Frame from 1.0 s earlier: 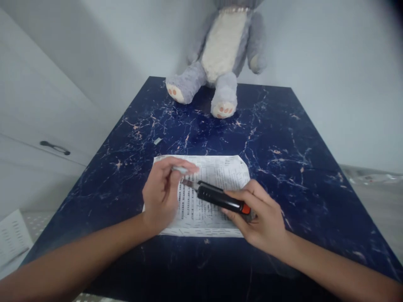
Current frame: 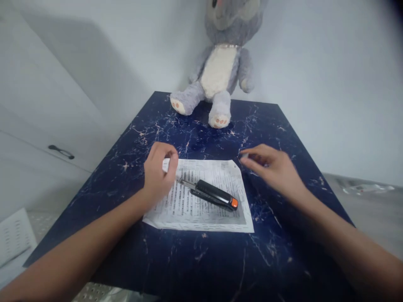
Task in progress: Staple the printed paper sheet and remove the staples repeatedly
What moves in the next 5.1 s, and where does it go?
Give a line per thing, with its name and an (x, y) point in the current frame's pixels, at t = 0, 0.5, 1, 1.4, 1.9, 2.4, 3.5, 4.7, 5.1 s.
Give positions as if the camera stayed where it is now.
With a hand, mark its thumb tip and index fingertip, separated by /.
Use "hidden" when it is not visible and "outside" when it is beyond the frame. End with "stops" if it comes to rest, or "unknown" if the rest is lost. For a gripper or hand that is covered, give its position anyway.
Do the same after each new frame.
black stapler with orange button: (215, 195) (215, 195) (216, 192) (223, 183) (224, 184) (224, 182) (224, 183) (223, 182) (225, 179)
silver staple strip: (163, 147) (164, 149) (178, 157) (191, 173) (196, 179) (191, 173) (198, 179) (199, 180) hidden
silver staple strip: (240, 159) (258, 151) stops
left hand: (171, 155)/(175, 156) (162, 150)/(163, 149) (180, 158)/(188, 157) (197, 176)/(199, 172) (200, 183)/(204, 180) (194, 172)/(198, 172) (203, 182)/(203, 180) (201, 182)/(202, 181) (198, 180)/(201, 176)
right hand: (244, 160)/(242, 154) (257, 152)/(260, 143) (217, 205)/(214, 186) (226, 188)/(222, 180) (226, 187)/(222, 180) (226, 187)/(223, 180) (226, 186)/(223, 180) (226, 187)/(223, 180) (229, 182)/(226, 176)

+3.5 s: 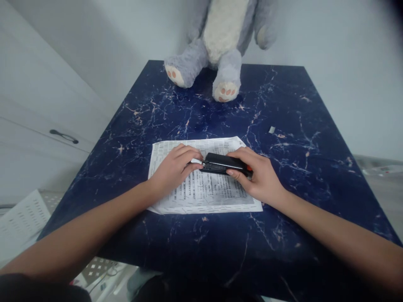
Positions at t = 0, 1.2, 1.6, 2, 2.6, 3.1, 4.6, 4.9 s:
black stapler with orange button: (227, 164) (226, 164) (229, 161) (233, 167) (215, 185) (306, 221) (208, 130) (226, 166)
printed paper sheet: (203, 175) (203, 175) (203, 175) (203, 175) (196, 175) (261, 216) (205, 156) (204, 184)
left hand: (202, 164)/(202, 162) (200, 164)/(201, 163) (197, 162)/(201, 158) (198, 177)/(203, 164) (198, 178)/(199, 169) (173, 134)/(178, 140) (154, 123)/(161, 128) (188, 156)/(195, 148)
right hand: (229, 169)/(226, 162) (228, 169)/(225, 162) (233, 164)/(229, 157) (237, 175)/(232, 163) (218, 197)/(214, 180) (326, 227)/(309, 220) (218, 132)/(213, 129) (234, 178)/(233, 170)

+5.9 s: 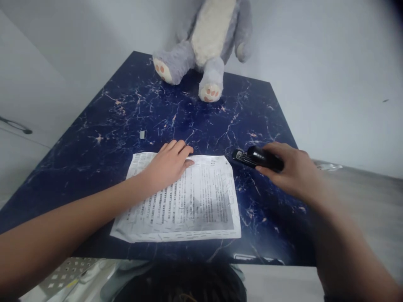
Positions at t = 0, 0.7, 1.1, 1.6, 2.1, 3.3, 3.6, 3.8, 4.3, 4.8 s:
black stapler with orange button: (259, 159) (221, 174) (205, 183) (204, 185) (204, 185) (206, 186) (206, 186) (206, 186) (206, 186) (221, 171)
left hand: (192, 160)/(191, 156) (188, 162)/(200, 162) (186, 144)/(196, 150) (175, 127)/(191, 147) (178, 129)/(192, 146) (181, 131)/(193, 147) (180, 131)/(193, 147) (180, 130)/(192, 146) (180, 130)/(193, 147) (167, 121)/(189, 135)
right hand: (259, 166)/(258, 155) (223, 179)/(219, 164) (221, 179)/(208, 166) (227, 182)/(213, 171) (228, 191)/(212, 172) (226, 191)/(215, 174) (227, 190)/(216, 175) (227, 191)/(215, 174) (224, 190)/(212, 173) (226, 183)/(220, 170)

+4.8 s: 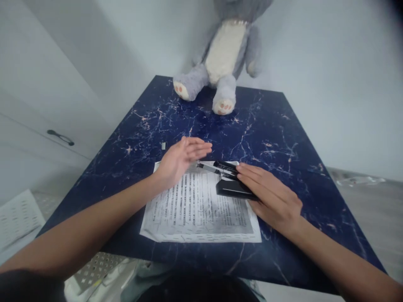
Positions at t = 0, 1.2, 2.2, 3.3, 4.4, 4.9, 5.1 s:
black stapler with orange button: (237, 180) (226, 185) (228, 178) (222, 181) (227, 185) (229, 186) (230, 187)
silver staple strip: hidden (198, 150) (270, 144) stops
silver staple strip: (163, 146) (163, 146) hidden (203, 161) stops
left hand: (189, 135)/(207, 147) (198, 151)/(201, 150) (167, 143)/(156, 138) (201, 161)/(206, 159) (196, 165)/(210, 168) (201, 164)/(205, 163) (201, 163)/(207, 161)
right hand: (243, 192)/(237, 179) (230, 190)/(227, 182) (270, 142)/(272, 143) (224, 186)/(221, 175) (229, 180)/(226, 170) stops

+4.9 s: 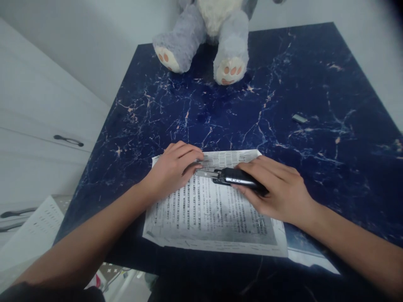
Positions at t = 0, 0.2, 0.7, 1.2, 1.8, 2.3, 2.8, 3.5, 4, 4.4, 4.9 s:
black stapler with orange button: (241, 180) (243, 180) (247, 181) (247, 182) (246, 180) (246, 179) (243, 197) (316, 138) (300, 166) (298, 180) (294, 183)
printed paper sheet: (213, 201) (213, 201) (213, 201) (213, 201) (213, 201) (213, 201) (213, 201) (213, 201) (197, 191) stops
silver staple strip: (203, 159) (203, 161) (197, 151) (201, 169) (202, 172) hidden hidden hidden hidden hidden hidden
left hand: (199, 163)/(205, 161) (199, 162)/(208, 158) (196, 159)/(209, 150) (211, 176)/(212, 172) (213, 178)/(208, 176) (212, 178)/(218, 179) (214, 209)/(222, 186) (207, 168)/(205, 159) (198, 159)/(197, 155) stops
right hand: (239, 182)/(234, 172) (239, 182)/(236, 171) (240, 181)/(236, 171) (240, 181)/(236, 172) (240, 181)/(235, 173) (239, 181)/(235, 172) (241, 200)/(231, 196) (301, 160)/(309, 147) (292, 190)/(294, 183) (285, 201)/(283, 197) (280, 198)/(269, 194)

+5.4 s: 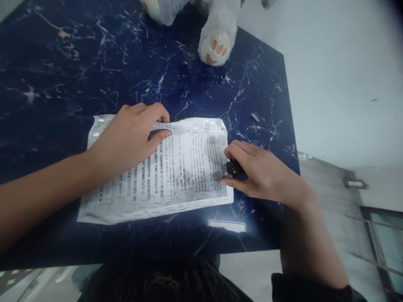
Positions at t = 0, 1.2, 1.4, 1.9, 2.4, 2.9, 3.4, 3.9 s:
black stapler with orange button: (236, 169) (184, 174) (214, 185) (263, 179) (270, 127) (151, 100) (209, 153) (199, 173)
printed paper sheet: (160, 169) (162, 198) (190, 206) (246, 199) (270, 150) (152, 121) (208, 188) (179, 193)
left hand: (168, 132)/(167, 125) (160, 117)/(168, 121) (155, 110)/(163, 117) (154, 114)/(163, 121) (153, 114)/(164, 124) (168, 172)/(179, 179) (161, 144)/(177, 149) (169, 147)/(177, 139)
right hand: (223, 180)/(232, 166) (184, 189)/(198, 180) (218, 199)/(226, 194) (264, 182)/(277, 164) (268, 130)/(263, 112) (159, 102)/(140, 76) (213, 154)/(209, 133) (200, 185)/(204, 170)

